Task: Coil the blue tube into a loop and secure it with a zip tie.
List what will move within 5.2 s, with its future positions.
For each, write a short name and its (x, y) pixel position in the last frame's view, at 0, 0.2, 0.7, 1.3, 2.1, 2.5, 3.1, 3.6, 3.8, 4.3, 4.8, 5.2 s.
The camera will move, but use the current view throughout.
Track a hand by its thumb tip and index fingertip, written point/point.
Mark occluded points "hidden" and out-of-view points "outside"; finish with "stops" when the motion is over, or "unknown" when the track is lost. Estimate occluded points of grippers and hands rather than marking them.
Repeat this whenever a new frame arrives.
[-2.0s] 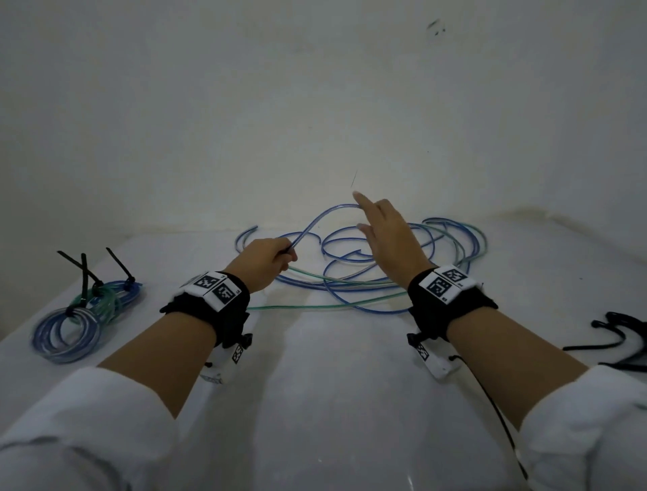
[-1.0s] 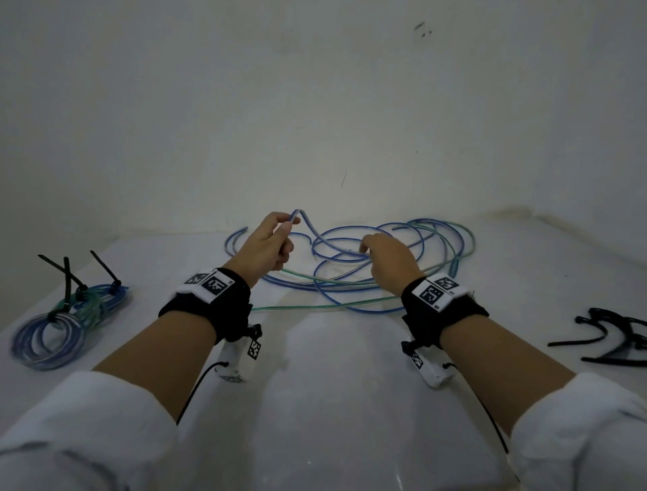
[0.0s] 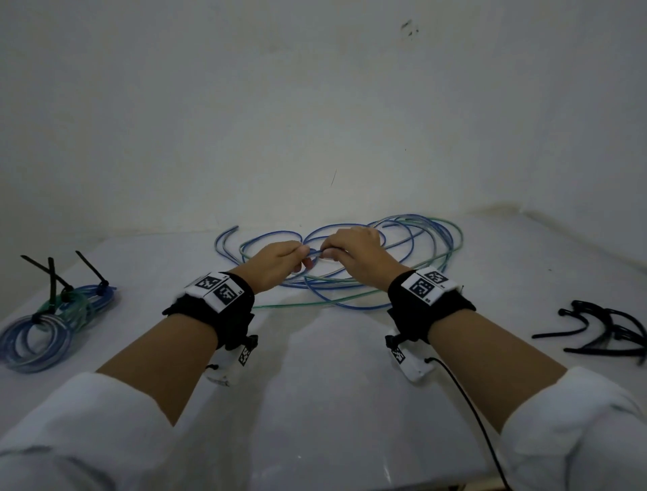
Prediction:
blue tube: (315, 253) (313, 240) (304, 229) (308, 242) (305, 242) (307, 250) (305, 253) (308, 255) (306, 253) (299, 231) (299, 233) (306, 247)
left hand: (305, 244)/(310, 265) (293, 231)/(296, 248) (281, 210)/(295, 210) (307, 246)/(303, 254) (305, 245)/(301, 254) (309, 256)/(303, 268) (304, 252)/(303, 264) (305, 248)/(311, 261) (301, 242)/(309, 253) (292, 211)/(306, 219) (301, 238)/(298, 241) (306, 247)/(305, 255)
right hand: (323, 247)/(321, 253) (326, 254)/(332, 248) (338, 267)/(339, 264) (331, 248)/(339, 249) (330, 256)/(333, 255) (323, 250)/(318, 252) (329, 254)/(332, 260) (328, 246)/(325, 249) (339, 251)/(339, 255) (353, 263)/(344, 263) (347, 254)/(334, 253) (338, 252)/(336, 251)

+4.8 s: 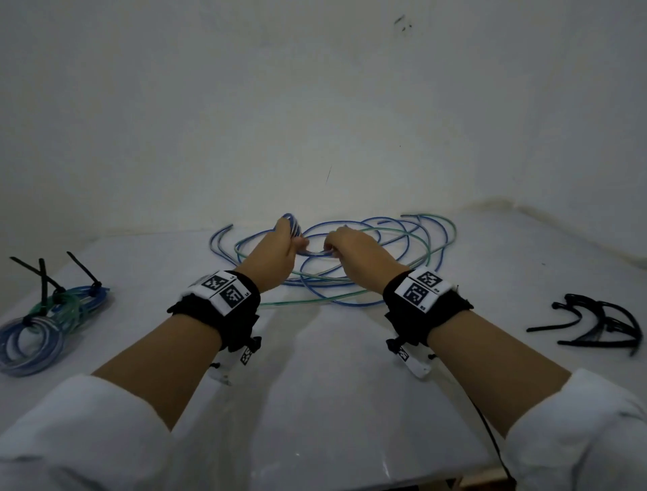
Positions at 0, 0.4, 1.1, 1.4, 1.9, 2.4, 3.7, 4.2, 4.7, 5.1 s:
blue tube: (294, 231) (302, 244) (300, 242) (301, 243) (295, 242) (284, 216) (303, 244) (304, 250) (293, 234) (292, 226)
left hand: (296, 236)/(294, 239) (302, 245)/(300, 253) (301, 243)/(301, 251) (303, 243)/(301, 252) (288, 225)/(296, 233) (285, 205)/(292, 199) (305, 249)/(304, 254) (301, 241)/(306, 247) (282, 219)/(289, 226) (281, 209)/(290, 217)
right hand: (343, 251)/(330, 250) (333, 249)/(332, 248) (329, 245)/(329, 244) (325, 238)/(326, 237) (353, 237)/(344, 234) (337, 251)/(324, 253) (326, 241)/(324, 236) (326, 238)/(323, 236) (339, 243)/(331, 239) (326, 255)/(325, 253)

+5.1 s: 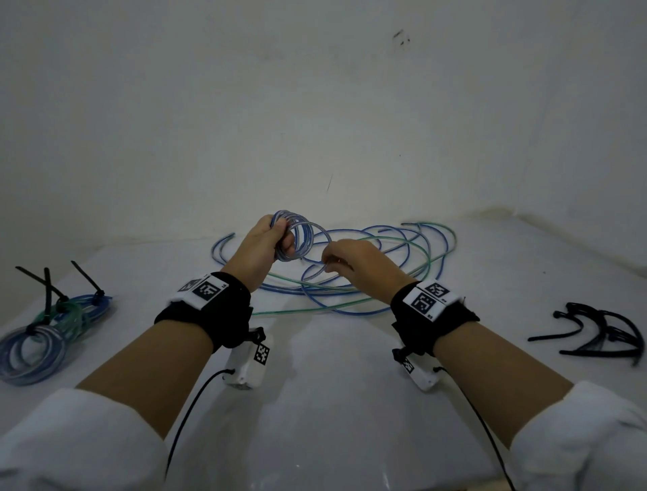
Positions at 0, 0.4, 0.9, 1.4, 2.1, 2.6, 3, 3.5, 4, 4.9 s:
blue tube: (293, 235) (299, 236) (318, 237) (324, 261) (377, 258) (482, 258) (509, 274) (472, 259) (396, 251) (326, 247)
black zip tie: (573, 333) (573, 333) (573, 333) (573, 333) (573, 333) (573, 333) (564, 338) (532, 274) (421, 240) (341, 230)
left hand: (282, 219)/(291, 226) (289, 226)/(301, 224) (316, 237)/(324, 237) (317, 243)/(315, 239) (373, 242)/(376, 255) (477, 242)/(475, 258) (505, 256)/(499, 272) (463, 242)/(465, 259) (391, 235)/(392, 246) (318, 224)/(314, 231)
right hand: (327, 264)/(326, 262) (322, 244)/(324, 250) (317, 251)/(330, 242) (328, 244)/(323, 243) (389, 238)/(386, 236) (529, 258)/(524, 259) (575, 330)/(558, 328) (531, 280)/(529, 274) (418, 243)/(414, 240) (342, 219)/(342, 220)

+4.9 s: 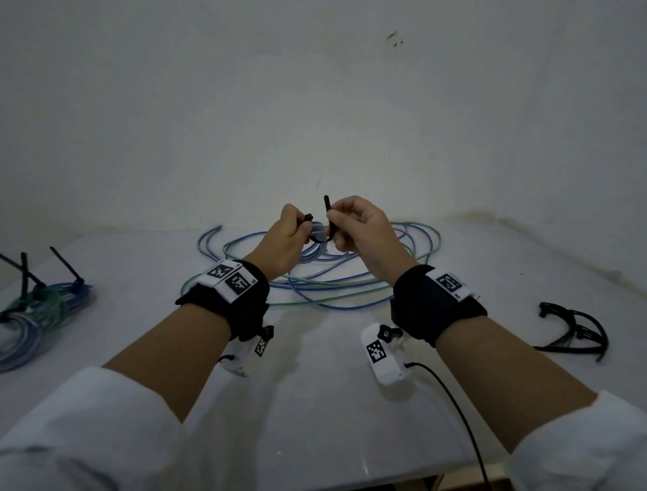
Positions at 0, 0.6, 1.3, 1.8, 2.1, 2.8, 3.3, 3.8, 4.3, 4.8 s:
blue tube: (314, 241) (312, 247) (313, 253) (315, 247) (324, 258) (351, 270) (259, 243) (124, 276) (111, 285) (110, 291)
black zip tie: (330, 225) (321, 242) (320, 242) (324, 232) (335, 235) (356, 244) (254, 211) (139, 237) (128, 260) (122, 267)
left hand: (307, 219)/(303, 225) (306, 224)/(303, 230) (312, 237)/(309, 242) (313, 231)/(319, 234) (323, 239)/(327, 243) (350, 251)/(347, 255) (264, 223)/(261, 223) (130, 258)/(134, 243) (109, 282)/(99, 279) (114, 285)/(99, 287)
right hand: (331, 214)/(331, 215) (321, 230)/(322, 235) (321, 229)/(316, 229) (327, 215)/(333, 216) (339, 220)/(343, 221) (354, 230)/(356, 230) (275, 217)/(277, 236) (150, 263)/(151, 274) (135, 278)/(138, 282) (148, 281)/(151, 284)

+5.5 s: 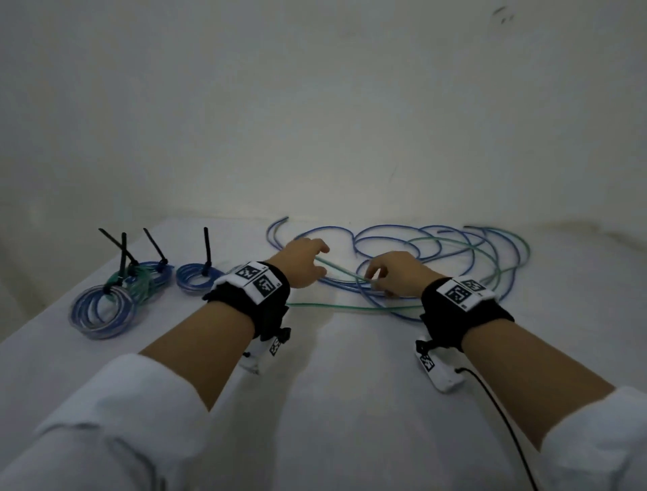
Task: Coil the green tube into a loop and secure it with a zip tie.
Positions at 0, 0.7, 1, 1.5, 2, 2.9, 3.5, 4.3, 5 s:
green tube: (349, 274) (392, 239) (394, 228) (383, 233) (396, 233) (373, 202) (377, 215) (385, 245) (393, 250)
left hand: (325, 269)/(324, 248) (344, 244)/(349, 246) (321, 253)/(323, 257) (344, 220)/(355, 221) (371, 240)/(381, 245) (337, 191)/(348, 203) (361, 218)/(363, 218) (360, 236)/(358, 253) (372, 235)/(378, 253)
right hand: (373, 285)/(368, 278) (406, 234)/(402, 236) (453, 226)/(446, 226) (419, 254)/(411, 256) (391, 248)/(389, 248) (396, 251)/(395, 246) (404, 239)/(388, 242) (399, 236)/(398, 238) (401, 245)/(400, 248)

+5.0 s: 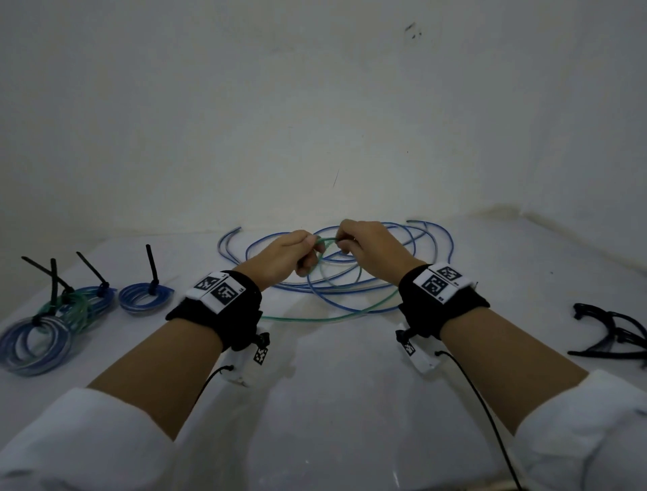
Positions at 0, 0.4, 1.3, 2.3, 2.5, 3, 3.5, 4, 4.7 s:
green tube: (319, 246) (307, 228) (309, 224) (317, 245) (301, 220) (302, 221) (322, 238) (307, 236) (311, 230)
left hand: (313, 235)/(320, 252) (294, 217)/(305, 227) (311, 225)/(309, 230) (311, 228)/(316, 241) (287, 206)/(299, 214) (306, 220)/(306, 223) (321, 235)/(321, 245) (301, 218)/(310, 230) (301, 212)/(317, 217)
right hand: (342, 242)/(342, 245) (372, 240)/(368, 238) (335, 245)/(341, 234) (341, 231)/(341, 229) (370, 237)/(365, 237) (335, 253)/(334, 246) (336, 236)/(333, 236) (352, 235)/(349, 228) (326, 247)/(328, 252)

